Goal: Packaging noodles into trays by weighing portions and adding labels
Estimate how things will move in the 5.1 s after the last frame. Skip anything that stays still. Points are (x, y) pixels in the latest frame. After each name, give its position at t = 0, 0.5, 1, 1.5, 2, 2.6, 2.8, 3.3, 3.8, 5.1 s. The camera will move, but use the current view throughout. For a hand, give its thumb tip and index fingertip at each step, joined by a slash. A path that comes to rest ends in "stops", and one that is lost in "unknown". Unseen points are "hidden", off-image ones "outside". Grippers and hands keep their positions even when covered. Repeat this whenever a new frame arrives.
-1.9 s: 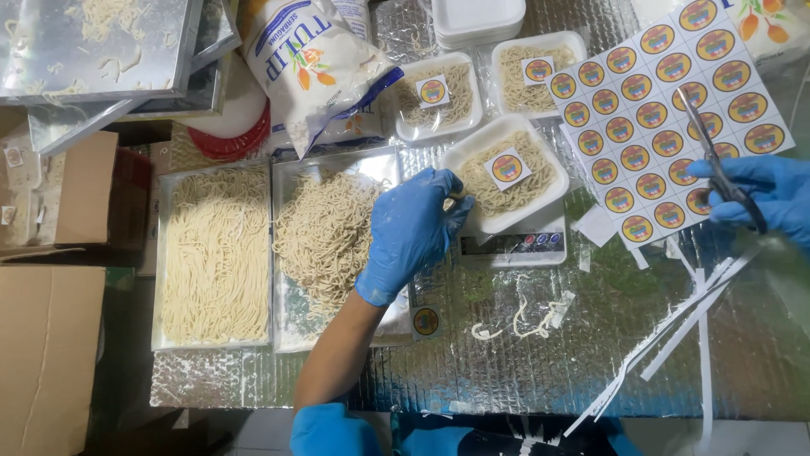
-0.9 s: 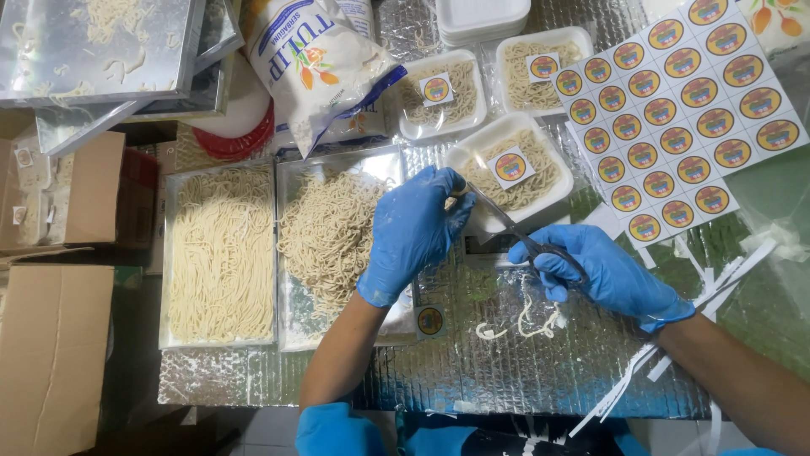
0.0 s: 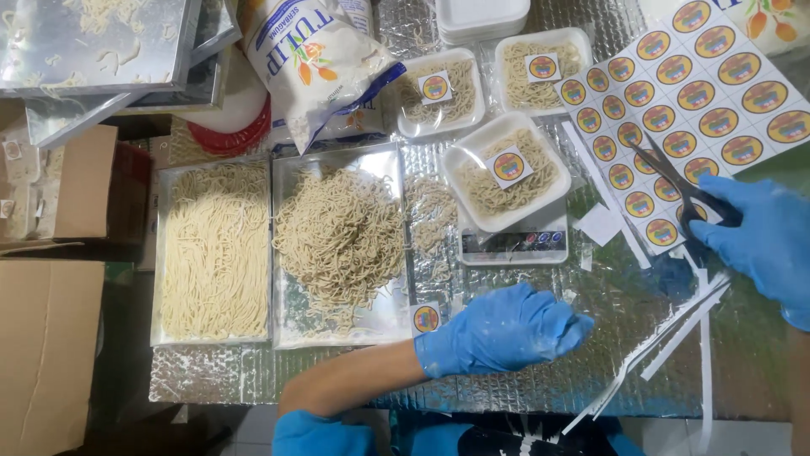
roll of clear tape: (512, 277) (542, 318) (545, 325) (543, 325) stops
wrapped, labeled noodle tray: (508, 170) (506, 169) (508, 109) (481, 74) stops
white foam tray: (482, 11) (482, 11) (482, 11) (482, 11) (482, 11) (482, 11) outside (522, 75) (491, 169) (493, 166)
handful of curly noodles: hidden hidden hidden hidden (346, 217) (346, 217) (346, 217) (346, 217) (343, 212) (285, 194)
left hand: (578, 314)/(579, 314) (573, 364)/(596, 334) (567, 346)/(572, 307) (547, 338)/(535, 298) (414, 226)/(393, 189) (372, 235)/(329, 179) (370, 233)/(326, 179) (361, 237)/(318, 182) (326, 218)/(315, 176) (307, 206)/(273, 174)
right hand: (693, 225)/(704, 178) (564, 184)/(563, 181) (564, 132)/(567, 130) (607, 126)/(603, 109) (589, 71)/(592, 58) (486, 18)/(496, 9) (490, 3)/(495, 4) (563, 73)/(549, 63) (490, 216)/(490, 187) (326, 221)/(317, 182)

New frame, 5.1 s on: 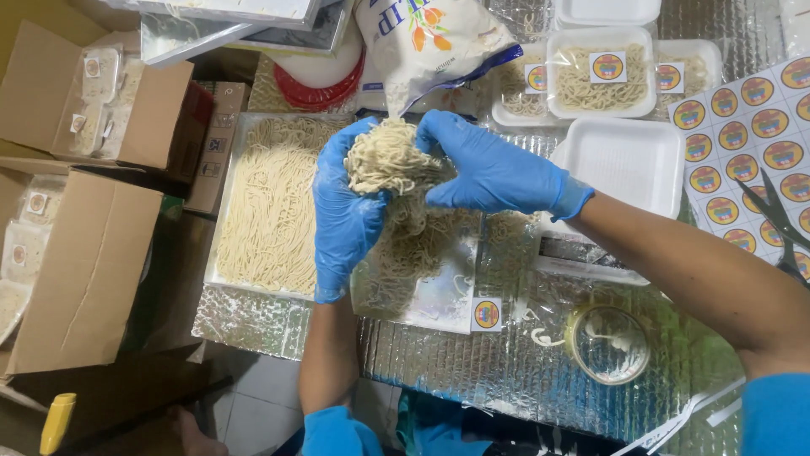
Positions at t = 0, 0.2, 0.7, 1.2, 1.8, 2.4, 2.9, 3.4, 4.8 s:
handful of curly noodles: (390, 158) (395, 161) (401, 190) (394, 181) (380, 165) (398, 183) (372, 173) (398, 187) (390, 200)
left hand: (404, 176)/(377, 137) (389, 179)/(359, 117) (403, 230)/(368, 166) (380, 185)/(363, 142) (376, 199)/(376, 168) (415, 225)/(365, 152) (389, 178)/(362, 142) (370, 210)/(372, 159) (356, 167)/(361, 152)
right hand: (423, 195)/(421, 153) (437, 228)/(401, 132) (407, 191)/(396, 159) (437, 219)/(407, 128) (398, 162)/(397, 139) (405, 195)/(392, 146) (435, 234)/(403, 171) (414, 191)/(392, 145) (417, 214)/(394, 177)

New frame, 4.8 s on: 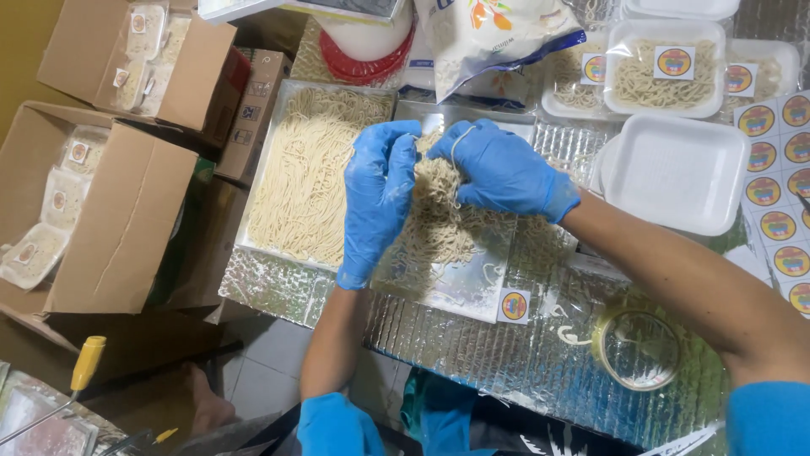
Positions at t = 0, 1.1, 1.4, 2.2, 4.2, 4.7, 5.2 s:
handful of curly noodles: (433, 177) (431, 167) (426, 126) (443, 144) hidden hidden outside
left hand: (405, 139)/(411, 124) (434, 181)/(424, 143) (447, 176)/(415, 134) (430, 163)/(417, 145) (461, 137)/(422, 84) (442, 128)/(467, 125) (661, 121)/(697, 108)
right hand: (456, 196)/(437, 155) (448, 197)/(416, 135) (423, 152)/(431, 105) (426, 156)/(428, 114) unknown

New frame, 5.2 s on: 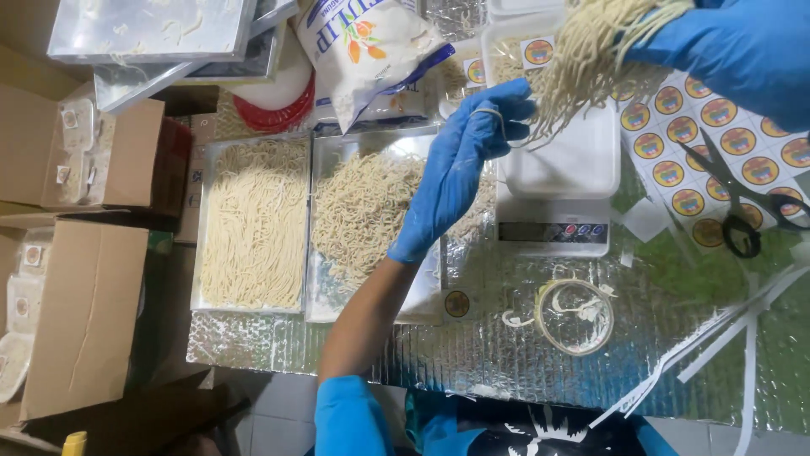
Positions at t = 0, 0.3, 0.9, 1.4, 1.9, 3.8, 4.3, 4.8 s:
handful of curly noodles: (601, 51) (585, 98) (560, 146) (560, 146) (551, 148) (579, 142) (563, 142) (563, 142)
left hand: (490, 111)/(521, 92) (545, 142)/(540, 82) (516, 138)/(530, 92) (494, 191)/(497, 144) (488, 189)/(492, 175) (592, 153)/(592, 117) (551, 96)/(559, 48) (377, 52)/(409, 40)
right hand: (601, 51)/(592, 12) (580, 105)/(584, 76) (611, 127)/(605, 106) (588, 146)/(573, 104) (571, 142)/(562, 119) unknown

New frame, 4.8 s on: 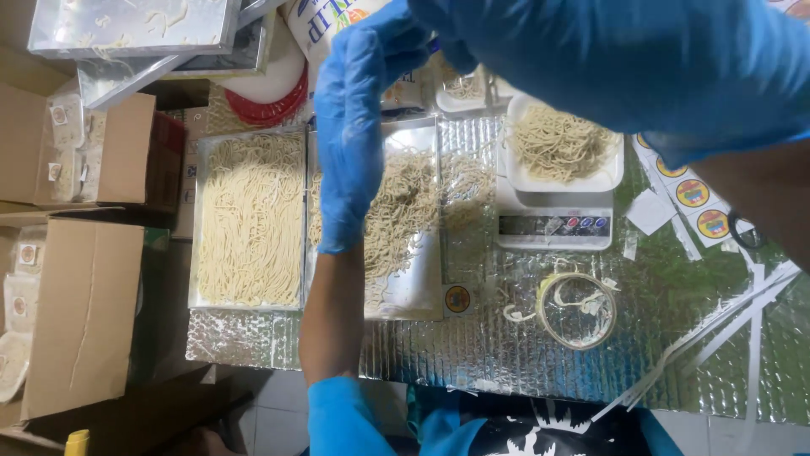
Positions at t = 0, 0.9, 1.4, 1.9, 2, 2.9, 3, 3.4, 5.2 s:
handful of curly noodles: (558, 142) (547, 155) (571, 142) stops
left hand: (361, 51)/(397, 36) (452, 142)/(459, 126) (476, 152)/(480, 133) (487, 165)/(490, 145) (470, 160)/(471, 142) (531, 213)/(521, 209) (491, 186)/(487, 192) (451, 166)/(462, 138) (504, 191)/(502, 134)

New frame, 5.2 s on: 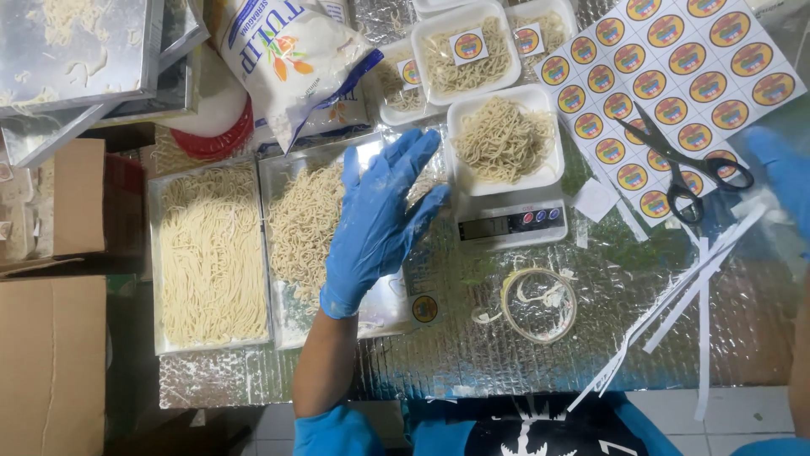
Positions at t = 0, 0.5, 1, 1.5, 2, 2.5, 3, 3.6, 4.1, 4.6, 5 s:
clear plastic bag: hidden hidden hidden (560, 197) (390, 84) (420, 42) (437, 63) (433, 74) (429, 150) (395, 128) (433, 151)
left hand: (445, 194)/(434, 139) (455, 180)/(454, 130) (521, 226)/(505, 141) (475, 179)/(494, 168) (405, 128)/(410, 139) (484, 146)/(459, 83) (443, 131)/(451, 113) (450, 135)/(452, 73) (428, 147)/(436, 124) (368, 138)/(390, 85) (417, 146)/(433, 93)

